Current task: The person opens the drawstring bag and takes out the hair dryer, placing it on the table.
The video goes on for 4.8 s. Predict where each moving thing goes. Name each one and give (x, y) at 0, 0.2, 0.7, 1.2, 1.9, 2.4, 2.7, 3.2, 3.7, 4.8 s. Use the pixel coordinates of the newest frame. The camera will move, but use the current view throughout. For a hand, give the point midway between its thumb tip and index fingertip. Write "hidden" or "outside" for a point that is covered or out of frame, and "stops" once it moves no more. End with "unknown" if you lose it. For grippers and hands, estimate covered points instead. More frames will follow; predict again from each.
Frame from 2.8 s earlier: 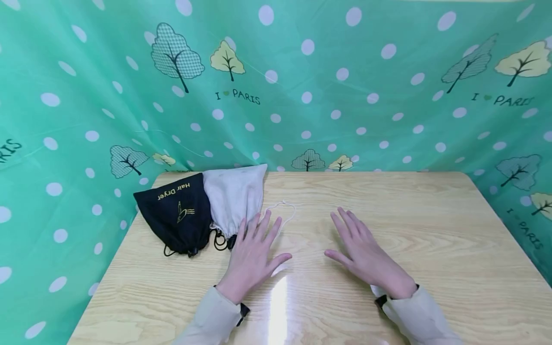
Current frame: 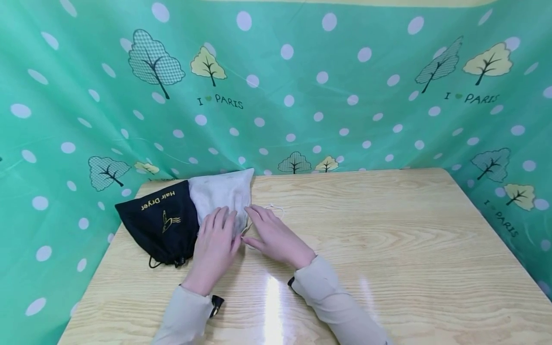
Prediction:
light grey drawstring bag: (221, 200) (221, 200) (221, 200) (222, 199) (222, 199) (222, 199) (224, 199) (226, 199) (230, 199) (235, 199)
right hand: (240, 224) (236, 223) (229, 220) (230, 222) (229, 222) (230, 221) (230, 222) (232, 222) (236, 221) (240, 221)

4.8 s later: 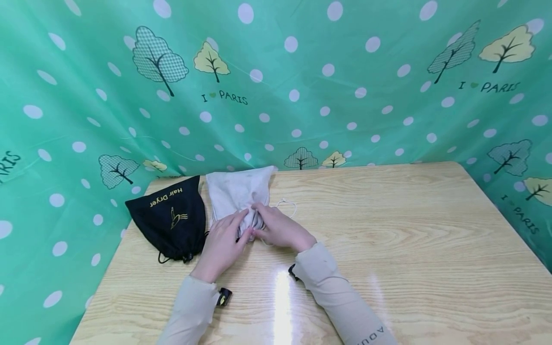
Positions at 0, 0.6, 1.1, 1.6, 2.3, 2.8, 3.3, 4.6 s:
light grey drawstring bag: (240, 196) (242, 197) (245, 197) (246, 197) (247, 197) (249, 198) (259, 197) (281, 198)
left hand: (245, 220) (247, 220) (250, 220) (251, 220) (253, 220) (255, 221) (266, 221) (287, 223)
right hand: (246, 218) (248, 220) (252, 219) (252, 219) (254, 220) (257, 221) (267, 220) (288, 222)

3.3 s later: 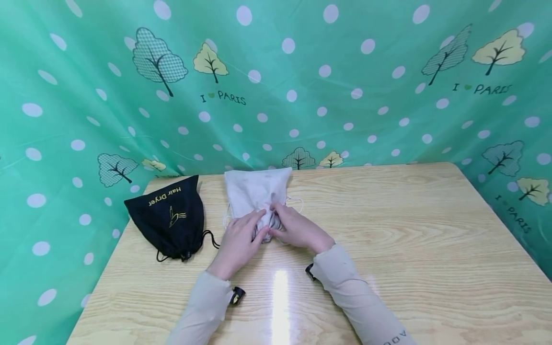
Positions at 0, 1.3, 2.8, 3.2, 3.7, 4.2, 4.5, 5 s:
light grey drawstring bag: (257, 196) (279, 197) (293, 197) (297, 196) stops
left hand: (263, 220) (284, 221) (302, 221) (307, 222) (309, 221) (297, 220) (295, 228) (293, 237)
right hand: (265, 218) (285, 221) (305, 215) (311, 216) (311, 218) (313, 229) (311, 233) (309, 236)

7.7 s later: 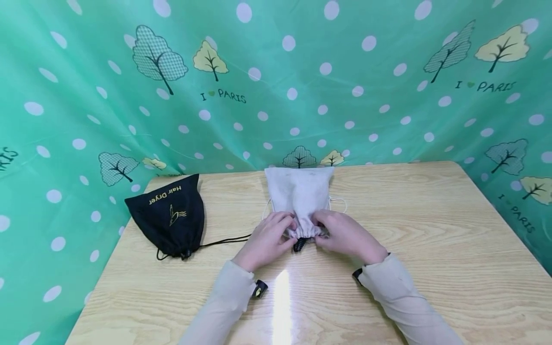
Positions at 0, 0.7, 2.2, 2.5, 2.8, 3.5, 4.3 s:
left hand: (293, 237) (287, 237) (285, 232) stops
right hand: (313, 236) (317, 235) (324, 234) (325, 233) (323, 233) (331, 230) (334, 227)

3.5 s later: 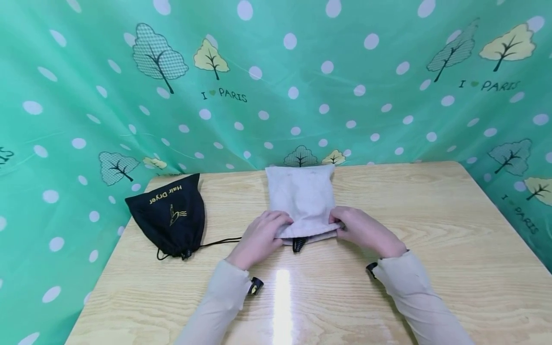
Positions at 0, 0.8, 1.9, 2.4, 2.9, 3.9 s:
right hand: (332, 231) (335, 227) (335, 227) (340, 224) (332, 226) (306, 212)

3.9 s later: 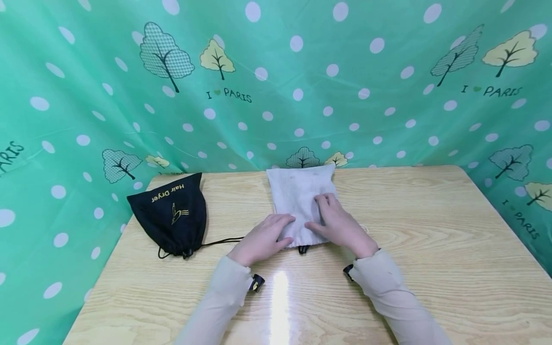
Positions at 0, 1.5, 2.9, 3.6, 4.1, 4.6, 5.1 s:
left hand: (292, 230) (309, 239) (311, 238) (294, 222) (275, 205) (271, 204) (270, 207)
right hand: (308, 212) (318, 210) (321, 210) (325, 215) (325, 216) (326, 214) (327, 209)

